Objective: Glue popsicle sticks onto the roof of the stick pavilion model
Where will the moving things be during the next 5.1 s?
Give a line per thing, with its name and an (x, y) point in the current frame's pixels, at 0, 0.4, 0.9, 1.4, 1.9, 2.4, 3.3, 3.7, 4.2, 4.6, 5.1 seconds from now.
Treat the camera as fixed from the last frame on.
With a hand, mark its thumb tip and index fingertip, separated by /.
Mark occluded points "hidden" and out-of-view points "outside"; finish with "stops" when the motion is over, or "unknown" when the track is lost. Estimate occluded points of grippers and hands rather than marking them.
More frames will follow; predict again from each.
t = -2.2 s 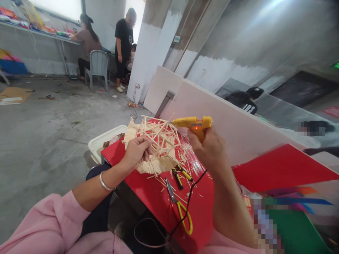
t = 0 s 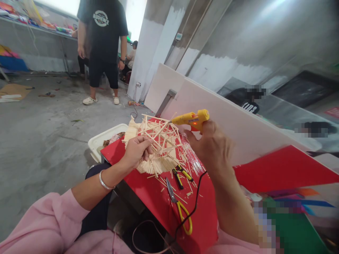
yellow hot glue gun: (194, 120) (195, 119) (194, 119) (194, 120) (195, 121) (196, 119) (181, 138) (178, 138) (178, 138) (178, 138) (181, 139)
left hand: (154, 139)/(152, 145) (155, 139)/(152, 144) (155, 139)/(152, 144) (155, 139)/(151, 145) (155, 139)/(151, 145) (155, 139)/(150, 141) stops
right hand: (187, 129)/(199, 122) (192, 127)/(201, 122) (192, 128)/(199, 123) (194, 129)/(200, 124) (196, 130)/(201, 125) (195, 129)/(201, 125) (184, 146)/(187, 144) (182, 145)/(184, 143) (183, 145)/(185, 143) (183, 146)/(185, 141) (183, 146)/(187, 145)

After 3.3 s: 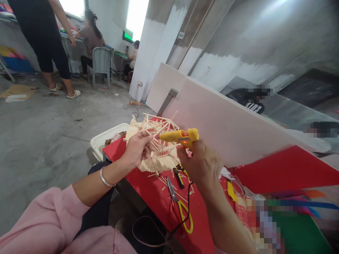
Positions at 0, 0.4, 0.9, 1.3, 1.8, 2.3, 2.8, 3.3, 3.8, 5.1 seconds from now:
yellow hot glue gun: (182, 137) (179, 136) (179, 136) (179, 136) (182, 137) (184, 138) (193, 127) stops
left hand: (155, 136)/(149, 137) (154, 135)/(149, 137) (155, 135)/(150, 137) (155, 135)/(149, 137) (154, 136)/(149, 138) (150, 134)/(149, 138) (151, 138)/(151, 143) (153, 138)/(150, 145) (152, 139)/(148, 146) (154, 139)/(147, 146)
right hand: (185, 145)/(188, 143) (182, 143)/(185, 141) (183, 144)/(186, 141) (183, 144)/(186, 140) (184, 144)/(188, 143) (182, 144)/(190, 143) (187, 132)/(193, 134) (187, 134)/(190, 130) (187, 134)/(190, 133) (189, 134)/(191, 136)

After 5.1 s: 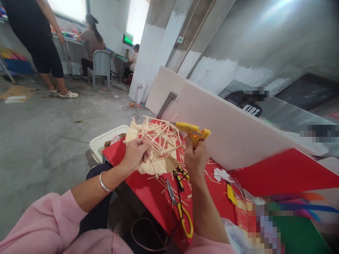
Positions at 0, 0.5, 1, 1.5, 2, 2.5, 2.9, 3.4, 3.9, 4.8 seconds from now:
yellow hot glue gun: (193, 131) (192, 131) (191, 133) (191, 133) (191, 132) (196, 132) (191, 133) (191, 132) (195, 133) (197, 137)
right hand: (188, 137)/(190, 138) (187, 138)/(191, 136) (186, 139)/(188, 139) (187, 139)/(189, 139) (186, 138)/(189, 138) (190, 138)/(193, 139) (186, 139)/(189, 139) (187, 138)/(189, 138) (189, 139)/(192, 138) (191, 143)/(194, 147)

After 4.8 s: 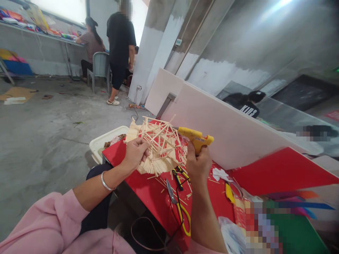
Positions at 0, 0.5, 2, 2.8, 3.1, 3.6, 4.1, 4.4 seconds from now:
yellow hot glue gun: (195, 137) (194, 144) (189, 161) (185, 155) (183, 155) (181, 153) (185, 158) (189, 153)
thin wooden stick: (158, 135) (157, 134) (153, 142) (153, 139) (152, 138) (149, 140) (150, 141) (156, 135)
left hand: (152, 142)/(146, 149) (150, 140)/(150, 146) (139, 152)/(140, 155) (140, 149)/(139, 151) (138, 148)/(138, 151) (135, 148)/(136, 151) (139, 144)/(138, 151) (149, 144)/(146, 153)
right hand: (190, 142)/(192, 147) (189, 150)/(190, 155) (181, 172)/(177, 171) (179, 166)/(176, 164) (179, 166)/(176, 165) (177, 165)/(173, 165) (181, 168)/(177, 170) (183, 163)/(179, 164)

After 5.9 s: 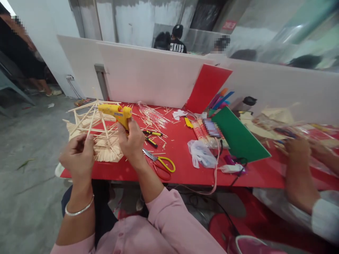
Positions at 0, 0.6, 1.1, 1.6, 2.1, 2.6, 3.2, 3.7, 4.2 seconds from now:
yellow hot glue gun: (118, 113) (114, 114) (113, 115) (117, 116) (118, 115) (118, 115) (118, 116) (147, 122) (184, 134)
thin wooden stick: (92, 121) (90, 125) (91, 125) (96, 127) (94, 126) (95, 126) (96, 127) (99, 152) (133, 150)
left hand: (90, 136)/(88, 133) (89, 138)/(85, 133) (89, 139)/(88, 136) (94, 140)/(94, 138) (92, 140)/(97, 140) (93, 141)/(97, 140) (96, 141)/(96, 136) (85, 156)/(87, 150) (133, 160)/(134, 157)
right hand: (117, 124)/(122, 114) (115, 124)/(120, 115) (114, 125)/(119, 117) (119, 126)/(123, 121) (120, 126)/(127, 120) (121, 126)/(126, 121) (121, 127)/(127, 123) (148, 132)/(149, 133) (183, 142)/(181, 145)

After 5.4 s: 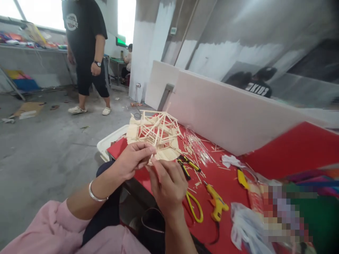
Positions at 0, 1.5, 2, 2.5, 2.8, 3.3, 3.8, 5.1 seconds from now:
thin wooden stick: (154, 148) (147, 128) (150, 125) (148, 126) (148, 126) (148, 126) (151, 126) (156, 126)
left hand: (157, 146)/(151, 153) (144, 129)/(141, 133) (144, 131)/(141, 134) (140, 129)/(140, 133) (141, 129)/(142, 132) (142, 129)/(140, 134) (144, 131)/(141, 135) (149, 133)/(145, 140)
right hand: (152, 167)/(151, 160) (152, 129)/(151, 122) (159, 117)/(156, 119) (159, 116)/(157, 121) (160, 116)/(157, 121) (160, 116)/(157, 121) (162, 116)/(158, 120) (164, 119)/(161, 120)

